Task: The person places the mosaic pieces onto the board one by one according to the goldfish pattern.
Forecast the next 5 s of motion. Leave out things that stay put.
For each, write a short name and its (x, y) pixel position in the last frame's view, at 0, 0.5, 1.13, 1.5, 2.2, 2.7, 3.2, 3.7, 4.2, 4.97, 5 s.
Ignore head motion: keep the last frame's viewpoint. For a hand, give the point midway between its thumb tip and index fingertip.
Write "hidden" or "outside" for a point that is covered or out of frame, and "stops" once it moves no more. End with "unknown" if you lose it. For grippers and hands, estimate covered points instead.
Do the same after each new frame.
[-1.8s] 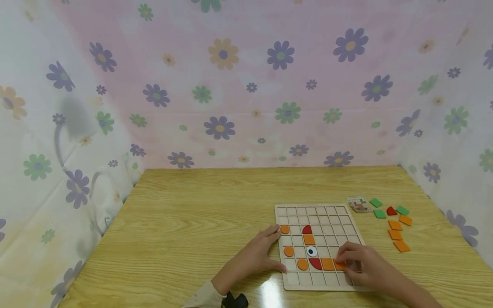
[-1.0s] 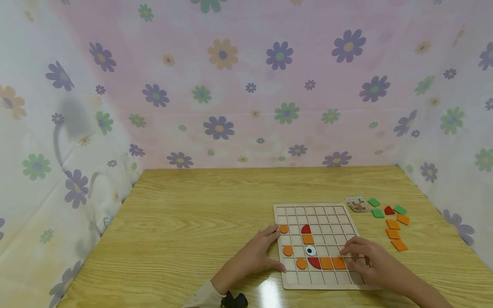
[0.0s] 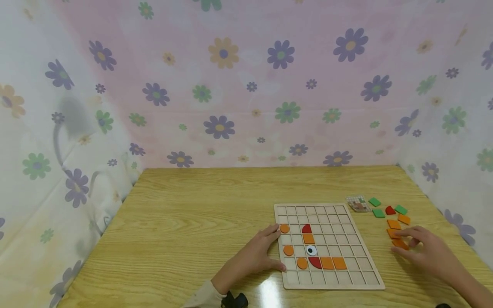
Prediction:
orange square tile: (400, 245) (405, 245) (400, 246) (386, 245) (352, 245) (335, 247) (324, 251) stops
right hand: (398, 247) (411, 249) (405, 250) (392, 248) (357, 247) (339, 250) (327, 254) (326, 254) (344, 248) (380, 235) (381, 234)

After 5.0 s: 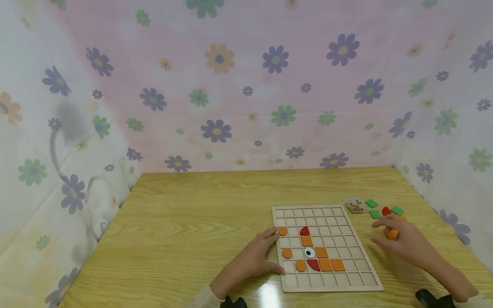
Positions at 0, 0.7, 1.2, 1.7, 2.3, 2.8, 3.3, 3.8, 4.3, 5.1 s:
orange square tile: (392, 234) (390, 234) (389, 235) (375, 238) (357, 241) (345, 246) (336, 251) stops
right hand: (377, 234) (393, 237) (393, 240) (380, 240) (361, 242) (349, 248) (339, 254) (335, 256) (338, 254) (370, 233)

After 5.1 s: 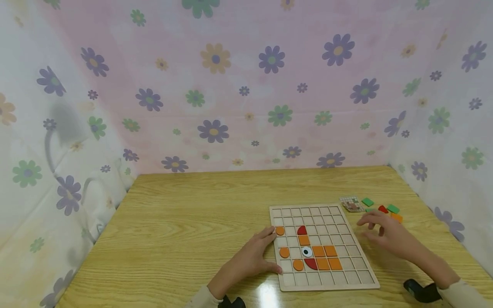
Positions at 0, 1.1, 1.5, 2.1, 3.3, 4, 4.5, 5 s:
orange square tile: hidden (386, 223) (380, 225) (364, 227) (324, 234) (315, 240) stops
right hand: (367, 231) (390, 227) (386, 229) (370, 228) (327, 237) (319, 243) (326, 238) (346, 234)

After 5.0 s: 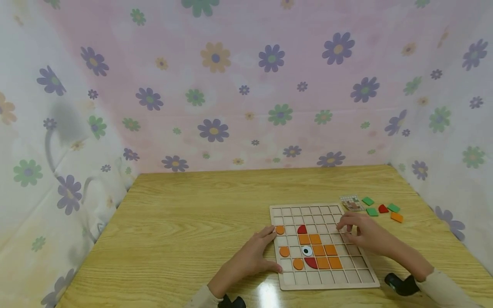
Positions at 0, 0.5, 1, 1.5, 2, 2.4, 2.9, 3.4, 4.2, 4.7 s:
orange square tile: (397, 217) (397, 217) (397, 217) (397, 217) (397, 217) (396, 217) (392, 219) (376, 224) (350, 223) (339, 227)
right hand: (346, 233) (359, 228) (377, 224) (387, 222) (398, 222) (401, 222) (398, 223) (384, 226) (356, 225) (345, 230)

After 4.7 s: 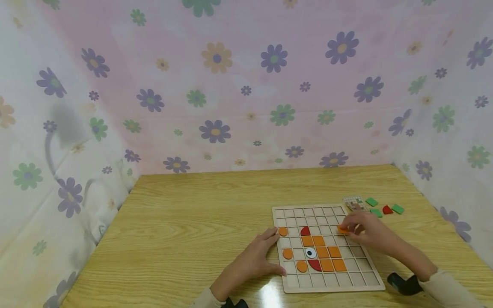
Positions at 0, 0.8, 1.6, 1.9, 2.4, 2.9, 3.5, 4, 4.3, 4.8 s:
orange square tile: (344, 229) (333, 238) (330, 240) stops
red quarter-circle tile: (387, 210) (387, 210) (387, 210) (387, 210) (387, 210) (387, 210) (386, 209) (388, 216) (382, 222) (382, 223)
right hand: (349, 232) (338, 241) (336, 243) (339, 240) (359, 227) (377, 216) (386, 213) (387, 220) (386, 227) (387, 229)

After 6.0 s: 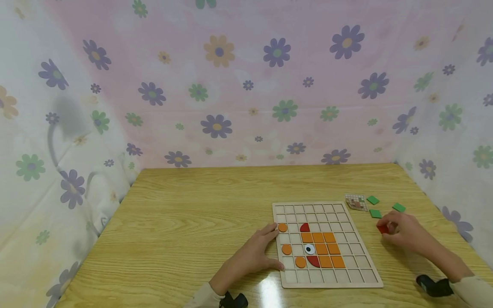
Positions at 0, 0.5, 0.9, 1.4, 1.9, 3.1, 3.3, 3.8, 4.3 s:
red quarter-circle tile: (383, 228) (379, 233) (375, 235) (373, 239) (360, 246) (349, 259) stops
right hand: (385, 234) (380, 238) (376, 241) (373, 245) (361, 250) (348, 263) (348, 261) (367, 229) (378, 219)

